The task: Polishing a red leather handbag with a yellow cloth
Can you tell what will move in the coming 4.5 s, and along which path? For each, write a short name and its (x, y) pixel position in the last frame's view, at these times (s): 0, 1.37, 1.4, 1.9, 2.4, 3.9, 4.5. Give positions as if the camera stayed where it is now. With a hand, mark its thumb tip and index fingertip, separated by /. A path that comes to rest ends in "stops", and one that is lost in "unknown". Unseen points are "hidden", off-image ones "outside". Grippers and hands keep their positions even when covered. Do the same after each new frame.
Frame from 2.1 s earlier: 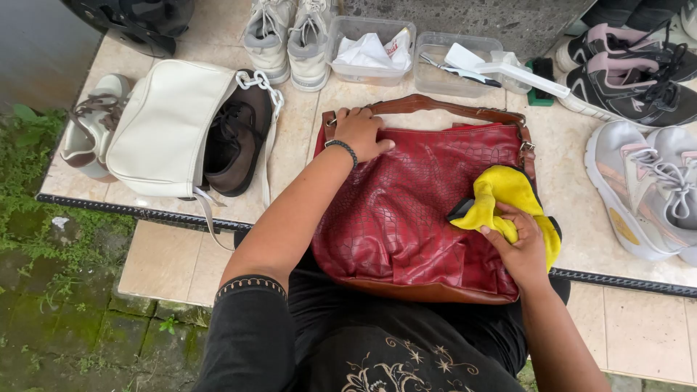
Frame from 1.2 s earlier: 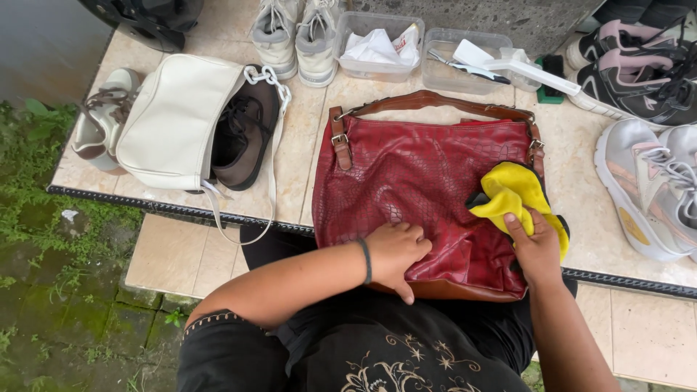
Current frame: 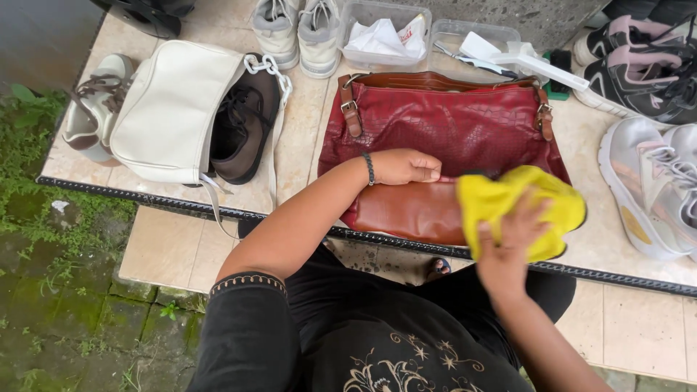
red leather handbag: (441, 159) (452, 161) stops
yellow cloth: (518, 211) (508, 229) (507, 228) (440, 200) (411, 199) (492, 216) (438, 194)
left hand: (438, 176)/(440, 182) (398, 193)/(385, 182) (400, 190)/(385, 180) (401, 177)/(397, 175) (395, 166)/(395, 174) (393, 155)/(389, 175) (397, 143)/(397, 169)
right hand: (481, 222)/(516, 193) (482, 242)/(500, 227) (480, 242)/(498, 228) (425, 213)/(428, 201) (397, 211)/(400, 201) (481, 249)/(481, 209) (410, 216)/(418, 191)

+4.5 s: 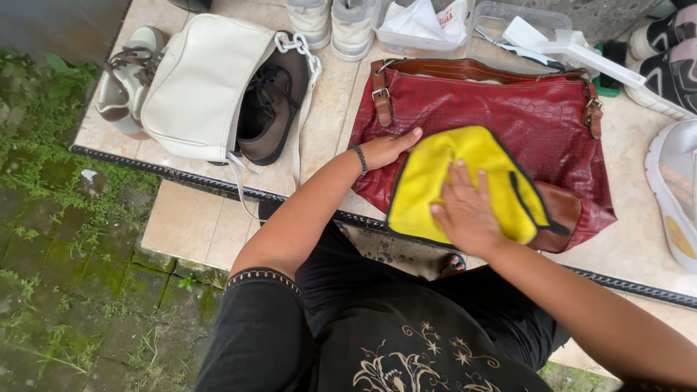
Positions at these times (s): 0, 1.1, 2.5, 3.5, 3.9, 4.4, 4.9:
yellow cloth: (462, 185) (424, 203) (444, 196) (466, 199) (397, 229) (486, 206) (516, 209)
left hand: (424, 129)/(421, 157) (420, 131)/(403, 162) (421, 134)/(408, 167) (420, 133)/(409, 168) (420, 133)/(409, 169) (422, 141)/(412, 163) (424, 142)/(415, 163)
right hand: (431, 206)/(441, 181) (407, 221)/(403, 205) (408, 206)/(406, 182) (448, 209)/(441, 177) (415, 223)/(391, 210) (493, 219)/(479, 196) (492, 215)/(498, 187)

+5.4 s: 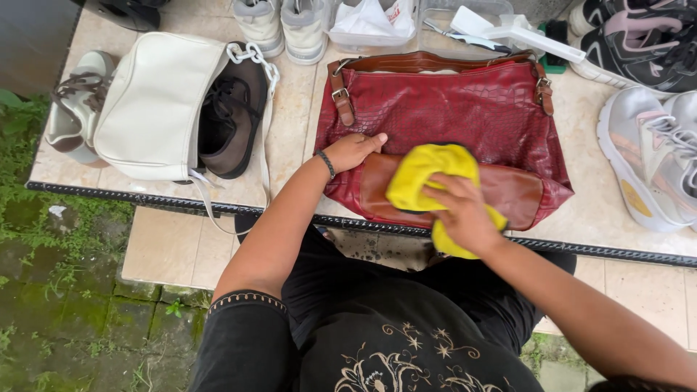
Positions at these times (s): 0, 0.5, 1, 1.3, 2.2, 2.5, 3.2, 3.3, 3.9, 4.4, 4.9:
yellow cloth: (442, 194) (472, 183) (470, 190) (519, 192) (417, 191) (529, 185) (495, 122) (486, 115) (384, 170) (474, 156) (469, 163)
left hand: (384, 134)/(378, 158) (386, 134)/(380, 160) (384, 135)/(380, 160) (387, 134)/(378, 160) (384, 129)/(379, 156) (383, 130)/(378, 155) (371, 113)/(370, 110) (351, 104)/(355, 91) (363, 102)/(356, 103) (412, 108)/(401, 72) (422, 90)/(422, 88)
right hand: (432, 210)/(419, 188) (437, 205)/(438, 181) (445, 207)/(441, 177) (483, 215)/(504, 174) (407, 233)/(400, 221) (530, 173)/(537, 160) (489, 124)/(508, 97) (464, 127)/(472, 101) (405, 167)/(390, 159) (477, 185)/(469, 169) (467, 193)/(469, 183)

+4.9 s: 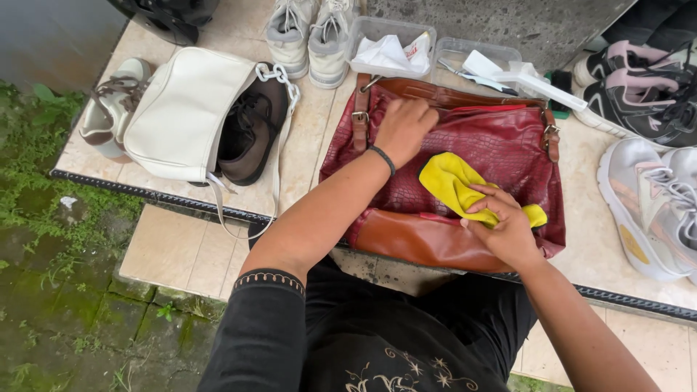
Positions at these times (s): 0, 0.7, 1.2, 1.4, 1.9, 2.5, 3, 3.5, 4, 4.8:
red leather handbag: (446, 176) (440, 182) (442, 183) (442, 184) (446, 183) (450, 187) stops
yellow cloth: (470, 194) (487, 176) (497, 197) stops
left hand: (431, 122)/(431, 120) (426, 144)/(430, 142) (423, 139)/(426, 144) (419, 138)/(425, 141) (407, 141)/(412, 118) (380, 109)/(384, 123) (402, 152)/(388, 152) (410, 152)/(417, 141) (406, 151)/(406, 141) (409, 159)/(401, 137)
right hand: (466, 222)/(469, 212) (474, 176)/(473, 177) (465, 143)/(457, 129) (480, 146)/(477, 129) (503, 138)/(507, 130) (527, 153)/(537, 139) (522, 178)/(532, 173) (506, 156)/(518, 165) (481, 159)/(482, 138) (451, 137)/(461, 141)

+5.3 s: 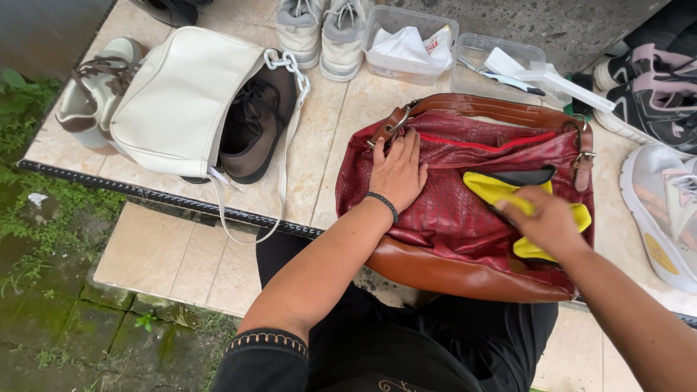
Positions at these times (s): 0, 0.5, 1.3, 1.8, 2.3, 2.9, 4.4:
yellow cloth: (525, 207) (498, 164) (467, 153) (451, 159) (453, 159) (473, 160) (501, 160)
left hand: (425, 163)/(417, 133) (427, 165)/(425, 137) (398, 165)/(382, 125) (400, 163)/(383, 132) (399, 161)/(383, 138) (401, 158)/(382, 136) (421, 135)/(421, 132)
right hand: (501, 204)/(511, 199) (442, 174)/(442, 158) (421, 168)/(413, 157) (413, 157)/(405, 145) (406, 159)/(396, 158) (436, 176)/(422, 166) (478, 178)/(466, 168)

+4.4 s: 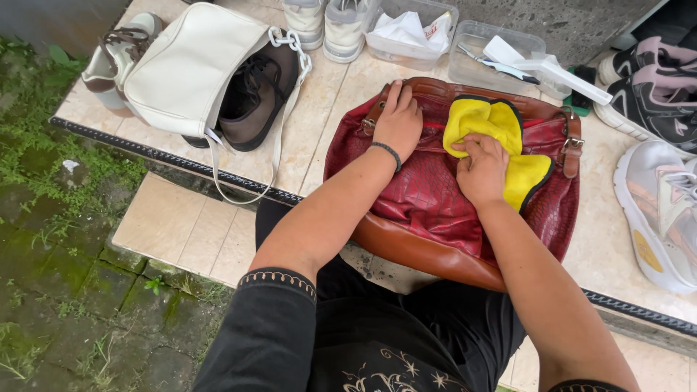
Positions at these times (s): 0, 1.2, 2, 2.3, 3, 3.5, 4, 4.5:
yellow cloth: (495, 147) (516, 144) (560, 139) (549, 140) (555, 145) (498, 132) (565, 135) (541, 148)
left hand: (413, 114)/(413, 112) (412, 111)/(414, 110) (430, 132)/(414, 116) (436, 142)/(415, 116) (436, 147)/(415, 116) stops
right hand: (466, 161)/(455, 150) (470, 141)/(480, 131) (543, 160)/(543, 145) (524, 159)/(523, 142) (532, 129)/(548, 132) (444, 143)/(445, 135) (537, 121)/(547, 135) (496, 136)/(502, 143)

